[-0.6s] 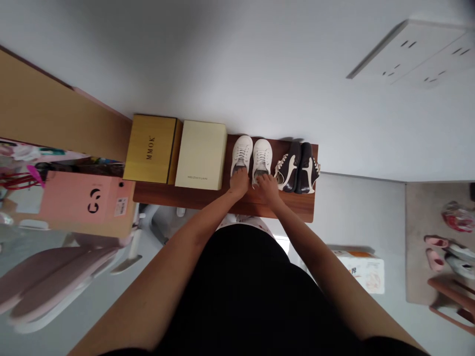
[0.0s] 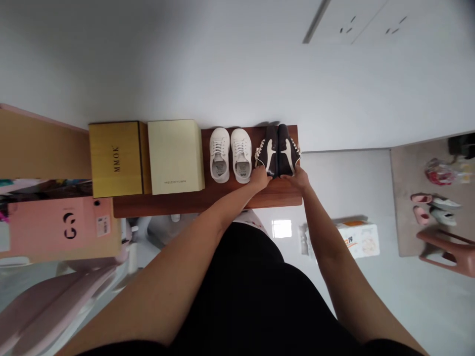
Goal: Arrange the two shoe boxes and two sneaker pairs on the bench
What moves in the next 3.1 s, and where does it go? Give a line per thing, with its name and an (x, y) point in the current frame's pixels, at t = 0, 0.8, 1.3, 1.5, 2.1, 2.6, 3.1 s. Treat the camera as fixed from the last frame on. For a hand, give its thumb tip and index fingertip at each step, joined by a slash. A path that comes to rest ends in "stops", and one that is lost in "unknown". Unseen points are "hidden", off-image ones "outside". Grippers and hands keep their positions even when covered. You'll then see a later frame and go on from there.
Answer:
gold shoe box: (119, 158) (119, 158) (119, 158) (119, 158) (119, 158) (95, 168) (117, 172)
cream shoe box: (175, 156) (175, 156) (175, 156) (175, 156) (175, 156) (170, 167) (176, 176)
left hand: (271, 179)/(265, 171) (275, 175)/(274, 169) (275, 170)/(275, 167) (259, 171)/(261, 172) (141, 194)/(144, 196) (87, 196)/(90, 196) (129, 211)/(136, 208)
right hand: (281, 173)/(289, 172) (282, 174)/(284, 171) (284, 171)/(285, 167) (279, 173)/(281, 170) (199, 210)/(202, 206) (175, 192)/(190, 190) (166, 211)/(167, 209)

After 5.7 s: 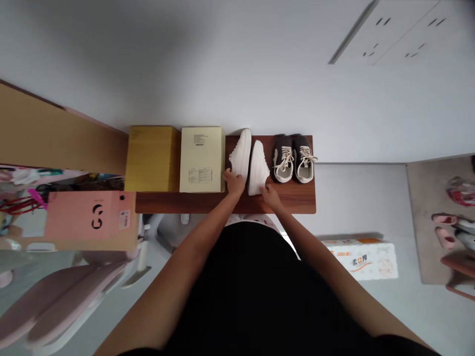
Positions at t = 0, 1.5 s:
left hand: (235, 178)/(231, 170) (248, 195)/(250, 194)
right hand: (261, 186)/(263, 191) (294, 185)/(297, 183)

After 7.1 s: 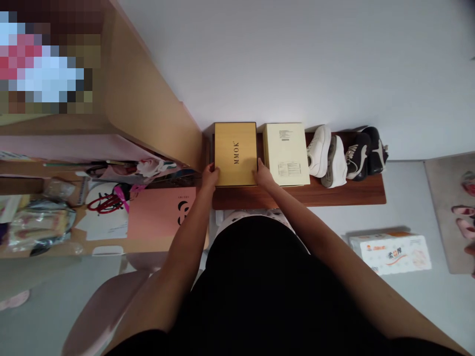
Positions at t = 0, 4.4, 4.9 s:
left hand: (219, 168)/(216, 164) (273, 178)/(264, 173) (280, 178)/(268, 168)
right hand: (249, 169)/(256, 159) (295, 164)/(293, 163) (309, 168)/(309, 163)

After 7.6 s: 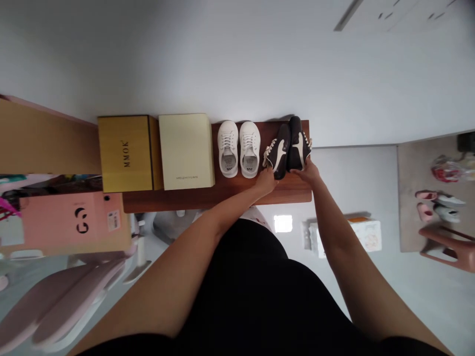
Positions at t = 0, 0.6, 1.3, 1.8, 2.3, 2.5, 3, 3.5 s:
gold shoe box: (129, 153) (129, 153) (129, 153) (129, 153) (129, 153) (131, 155) (116, 166) (137, 157)
cream shoe box: (186, 151) (186, 151) (186, 151) (186, 151) (186, 151) (189, 154) (177, 163) (195, 157)
left hand: (277, 182)/(272, 169) (285, 173)/(285, 169) (289, 169)/(288, 166) (242, 188)/(237, 194) (134, 190)/(141, 192) (128, 185)/(133, 187) (132, 206)/(132, 203) (150, 202)/(160, 196)
right hand: (291, 170)/(299, 160) (297, 173)/(300, 170) (294, 170)/(296, 165) (265, 188)/(265, 184) (207, 190)/(209, 192) (201, 180)/(203, 183) (175, 197)/(178, 194) (188, 199)/(187, 193)

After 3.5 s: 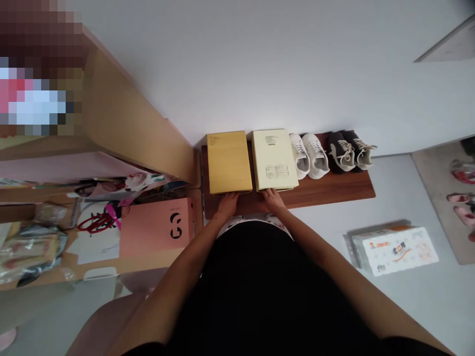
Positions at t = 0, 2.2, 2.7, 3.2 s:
gold shoe box: (229, 162) (254, 152) stops
white sneaker: (315, 155) (325, 151) stops
black sneaker with cream stripe: (358, 150) (366, 145) (374, 145) (363, 146)
left hand: (235, 203)/(241, 197) (336, 170)/(336, 163) (353, 149)/(352, 153) unknown
right hand: (266, 198)/(261, 194) (354, 167)/(352, 163) (383, 152)/(380, 161) (366, 156)/(364, 165)

